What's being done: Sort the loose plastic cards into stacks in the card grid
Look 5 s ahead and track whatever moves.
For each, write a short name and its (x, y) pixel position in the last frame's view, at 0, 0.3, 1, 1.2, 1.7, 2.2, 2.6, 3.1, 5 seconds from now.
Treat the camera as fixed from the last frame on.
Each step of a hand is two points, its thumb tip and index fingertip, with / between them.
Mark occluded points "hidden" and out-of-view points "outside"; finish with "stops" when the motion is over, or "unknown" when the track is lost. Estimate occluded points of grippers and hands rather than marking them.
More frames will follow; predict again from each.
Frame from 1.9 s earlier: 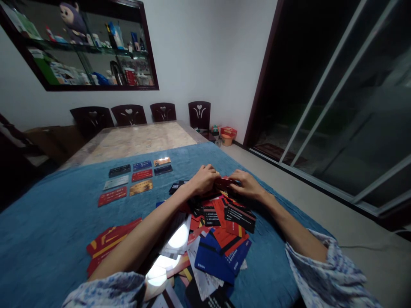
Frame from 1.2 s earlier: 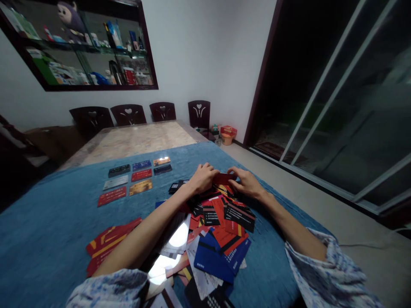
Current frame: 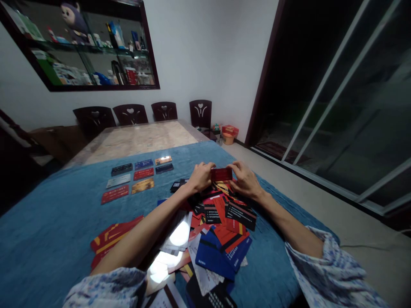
red plastic card: (222, 175) (221, 174) (219, 177) (217, 179) (209, 186) (190, 188) (167, 184) (145, 178) (140, 176)
left hand: (209, 175)/(216, 168) (208, 177)/(212, 172) (207, 180)/(211, 173) (206, 184)/(210, 175) (202, 191)/(204, 183) (184, 194)/(187, 185) (162, 192)/(166, 184) (145, 187)/(145, 180) (134, 184)/(138, 182)
right hand: (231, 178)/(226, 168) (230, 178)/(224, 168) (226, 183)/(221, 171) (224, 184)/(220, 173) (219, 191)/(215, 181) (204, 191)/(199, 181) (182, 189)/(180, 179) (163, 182)/(162, 177) unknown

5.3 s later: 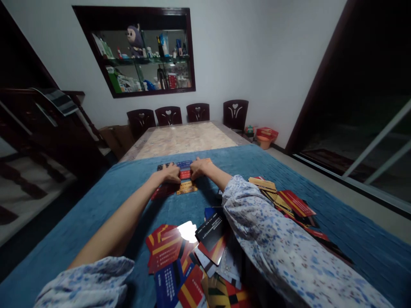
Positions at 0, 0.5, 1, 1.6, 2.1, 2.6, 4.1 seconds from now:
left hand: (177, 182)/(178, 179) (177, 178)/(179, 173) (181, 174)/(185, 169) (213, 178)/(217, 173) (237, 185)/(240, 179) (255, 187)/(256, 185) (252, 184)/(251, 186)
right hand: (194, 180)/(193, 174) (196, 173)/(195, 168) (214, 167)/(215, 170) (249, 178)/(248, 180) (268, 186)/(266, 184) (267, 190)/(268, 189) (268, 182)/(266, 185)

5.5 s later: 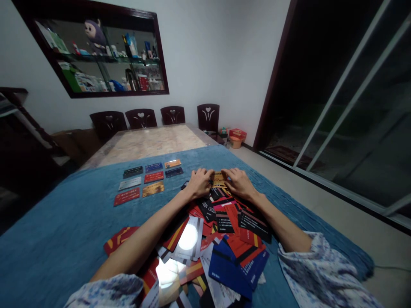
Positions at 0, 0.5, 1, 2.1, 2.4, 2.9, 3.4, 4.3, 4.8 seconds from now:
gold plastic card: (219, 177) (219, 179) (215, 179) (188, 169) (180, 166) (174, 163) stops
left hand: (208, 184)/(213, 173) (210, 186)/(213, 174) (207, 187)/(209, 179) (181, 179)/(182, 174) (174, 175)/(175, 172) (169, 170)/(169, 168) stops
right hand: (226, 180)/(221, 172) (224, 183)/(221, 172) (222, 184)/(218, 175) (196, 174)/(195, 170) (189, 171)/(189, 168) (182, 167)/(181, 164) (180, 167)/(179, 164) (180, 167)/(178, 167) (179, 166)/(177, 164)

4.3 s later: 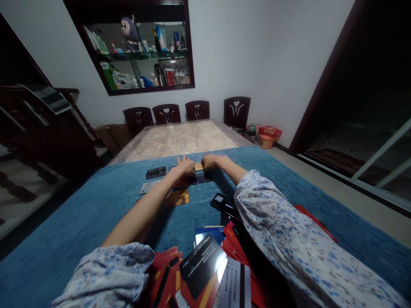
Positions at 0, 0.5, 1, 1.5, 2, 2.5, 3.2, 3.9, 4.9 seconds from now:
left hand: (191, 173)/(193, 171) (192, 173)/(193, 169) (194, 174)/(197, 169) (199, 190)/(207, 181) (210, 206)/(222, 194) (212, 208)/(224, 201) (213, 205)/(218, 208) (205, 201)/(218, 198) (206, 198)/(213, 192)
right hand: (206, 169)/(203, 168) (205, 168)/(202, 165) (212, 167)/(209, 168) (224, 182)/(223, 184) (233, 204)/(232, 198) (233, 217)/(234, 207) (234, 210)/(233, 209) (238, 198)/(228, 194) (237, 206)/(225, 190)

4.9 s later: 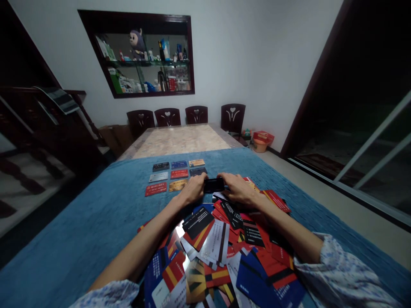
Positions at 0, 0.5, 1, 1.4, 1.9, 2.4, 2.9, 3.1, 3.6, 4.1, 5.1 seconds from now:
black plastic card: (215, 184) (215, 184) (215, 182) (215, 182) (215, 182) (211, 176) (203, 169) (202, 168) (199, 169) stops
left hand: (202, 186)/(208, 181) (202, 185)/(208, 180) (204, 186)/(208, 179) (205, 191)/(209, 178) (205, 190)/(210, 177) (203, 184)/(205, 174) (195, 177)/(197, 171) (194, 176)/(195, 170) (192, 177)/(193, 173) stops
right hand: (226, 191)/(217, 180) (224, 191)/(218, 180) (225, 190)/(218, 179) (225, 189)/(219, 177) (224, 189)/(217, 175) (221, 182)/(214, 171) (212, 175)/(208, 168) (211, 173)/(207, 167) (208, 174)/(204, 170) stops

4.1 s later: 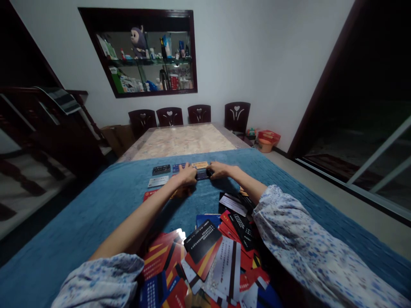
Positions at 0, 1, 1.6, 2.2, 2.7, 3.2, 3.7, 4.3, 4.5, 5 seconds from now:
dark card with glossy striped back: (232, 204) (232, 204) (232, 204) (232, 204) (233, 206) (233, 207) (232, 207) (228, 205) (227, 203) (224, 199)
left hand: (192, 182)/(195, 178) (194, 181)/(198, 178) (200, 185)/(205, 184) (211, 200)/(218, 197) (216, 204)/(231, 199) (217, 204)/(230, 203) (215, 207)/(228, 205) (212, 204)/(219, 207) (209, 204)/(217, 205) (205, 197)/(213, 200)
right hand: (212, 178)/(208, 174) (211, 178)/(207, 174) (220, 178)/(216, 180) (231, 197)/(229, 194) (236, 206)/(232, 201) (236, 207)/(231, 201) (234, 207)/(229, 201) (233, 210)/(227, 203) (234, 209)/(228, 205) (234, 195)/(228, 197)

